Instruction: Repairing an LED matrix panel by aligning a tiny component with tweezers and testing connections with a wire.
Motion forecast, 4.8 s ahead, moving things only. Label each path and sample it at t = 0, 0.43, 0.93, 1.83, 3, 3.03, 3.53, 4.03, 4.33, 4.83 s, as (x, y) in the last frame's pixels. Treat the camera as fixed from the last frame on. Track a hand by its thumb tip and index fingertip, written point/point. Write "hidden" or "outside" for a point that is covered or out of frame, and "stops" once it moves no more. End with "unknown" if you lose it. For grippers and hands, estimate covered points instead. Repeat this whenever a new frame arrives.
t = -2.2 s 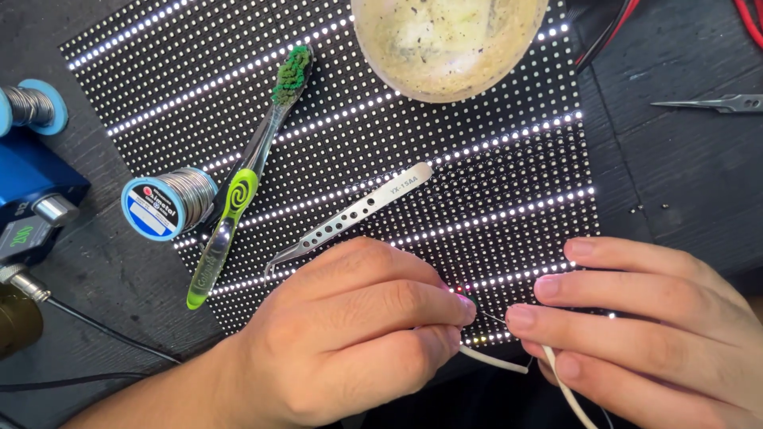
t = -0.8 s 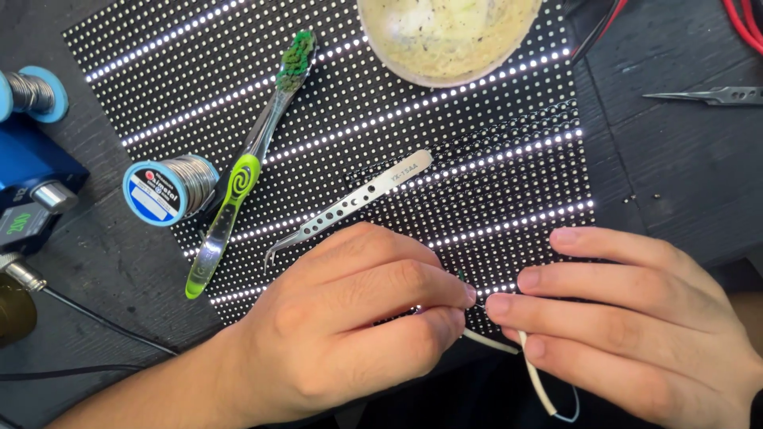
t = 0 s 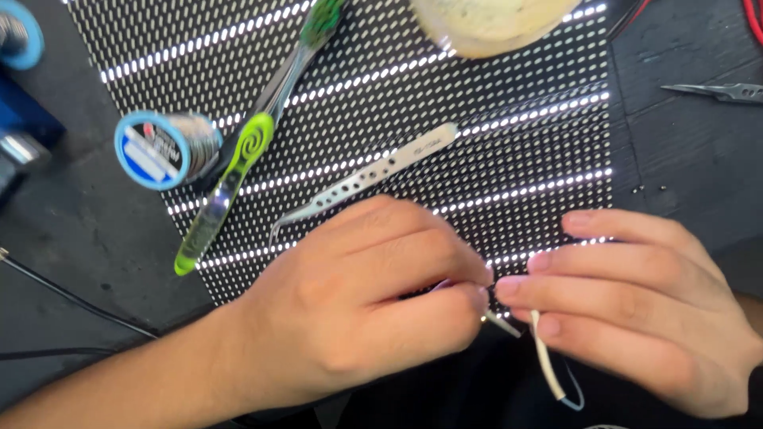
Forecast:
thin test wire with white-sleeved probes: (546, 363) (477, 384) (511, 302) (469, 372) outside outside outside outside (475, 422) outside
left hand: (474, 287)/(454, 303) (402, 323)/(405, 331) (435, 331)/(433, 335) (398, 319)/(404, 339) (419, 390)/(420, 426) (419, 394)/outside (410, 409)/outside (414, 365)/(409, 393) (419, 341)/(414, 380) (493, 376)/(507, 412)
right hand: (547, 333)/(546, 314) (476, 337)/(509, 333) (564, 299)/(586, 271) (483, 300)/(458, 287) outside outside/(729, 404) (554, 402)/(556, 396) outside/(631, 423) outside outside

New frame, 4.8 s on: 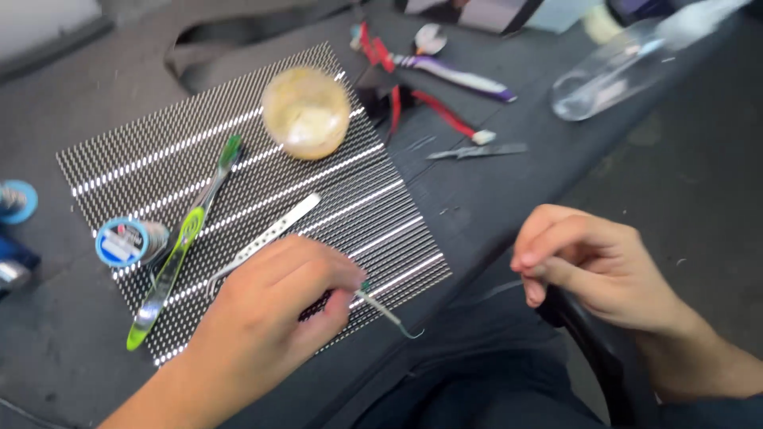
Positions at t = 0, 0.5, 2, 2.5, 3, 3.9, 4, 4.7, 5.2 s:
thin test wire with white-sleeved probes: (399, 325) (480, 362) (440, 338) (402, 269) (399, 264) (381, 263) (381, 262) (368, 263) (367, 262)
left hand: (347, 281)/(353, 289) (379, 318)/(386, 319) (338, 288)/(341, 301) (339, 256)/(341, 257) (339, 241)/(336, 255) (321, 232)/(324, 252) (319, 230)/(323, 250) (312, 230)/(316, 250) (316, 228)/(316, 248)
right hand: (532, 269)/(523, 264) (615, 236)/(607, 225) (499, 337)/(488, 302) (374, 260)/(390, 245) (383, 270)/(388, 252) (377, 277)/(374, 257) (376, 277)/(373, 258) (367, 270)/(365, 256) (369, 268)/(364, 255)

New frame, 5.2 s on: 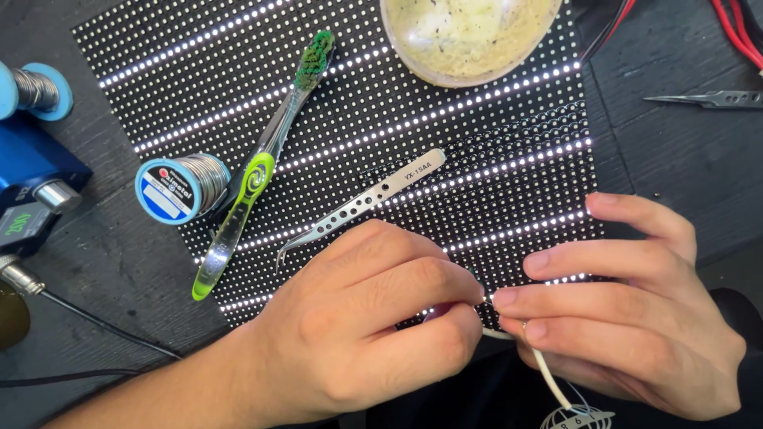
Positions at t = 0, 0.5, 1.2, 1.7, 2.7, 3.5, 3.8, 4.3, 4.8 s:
thin test wire with white-sleeved probes: (546, 373) (552, 365) (562, 351) (560, 350) (550, 349) stops
left hand: (471, 310)/(456, 326) (481, 294)/(458, 312) (497, 294)/(474, 298) (497, 289)/(470, 301) (485, 286)/(459, 303) stops
right hand: (524, 334)/(524, 317) (532, 335)/(528, 322) (538, 325)/(537, 320) (539, 325)/(533, 317) (534, 336)/(531, 312) stops

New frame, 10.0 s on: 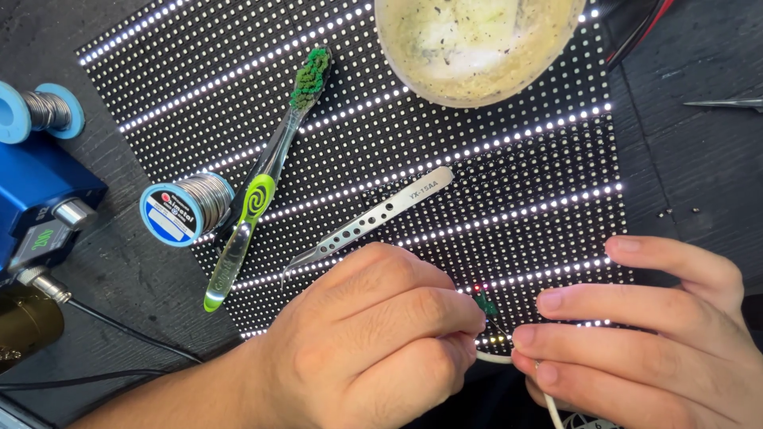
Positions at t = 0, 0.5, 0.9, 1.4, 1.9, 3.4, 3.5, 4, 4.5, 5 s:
left hand: (479, 341)/(442, 354) (479, 342)/(442, 355) (476, 338)/(441, 357) (476, 339)/(439, 357) (472, 337)/(442, 354) (479, 342)/(443, 352) (478, 342)/(442, 351) (480, 341)/(449, 352) (483, 339)/(448, 352) (468, 370)/(476, 351)
right hand: (539, 373)/(529, 365) (534, 361)/(530, 365) (532, 361)/(529, 365) (534, 361)/(528, 365) (526, 357)/(527, 365) (534, 359)/(531, 367) (536, 360)/(530, 365) (537, 356)/(529, 366) (540, 357)/(530, 365) (545, 369)/(527, 369)

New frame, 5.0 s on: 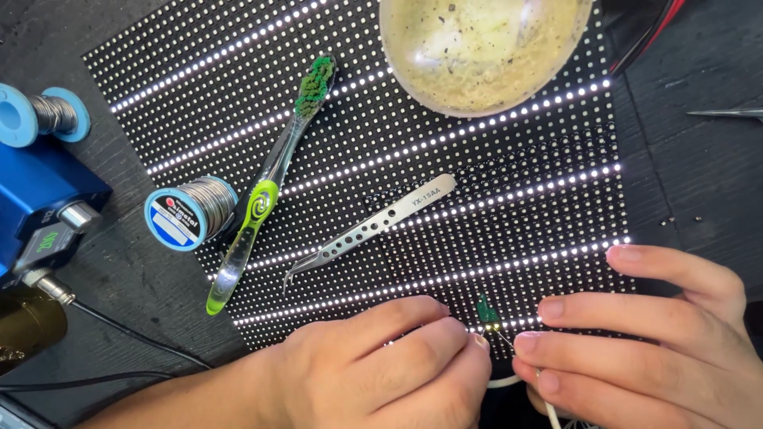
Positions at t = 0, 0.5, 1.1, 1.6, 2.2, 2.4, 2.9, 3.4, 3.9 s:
thin test wire with white-sleeved probes: (550, 411) (553, 409) (552, 407) (552, 406) (554, 407) (553, 407) (555, 406) (560, 410) (570, 407)
left hand: (468, 377)/(477, 358) (481, 393)/(475, 341) stops
right hand: (545, 376)/(527, 376) (538, 374)/(528, 374) (532, 361)/(530, 372) (530, 356)/(526, 373) (537, 359)/(532, 374) (535, 360)/(530, 374) (532, 360)/(531, 374) (532, 368)/(533, 373) (540, 361)/(540, 371)

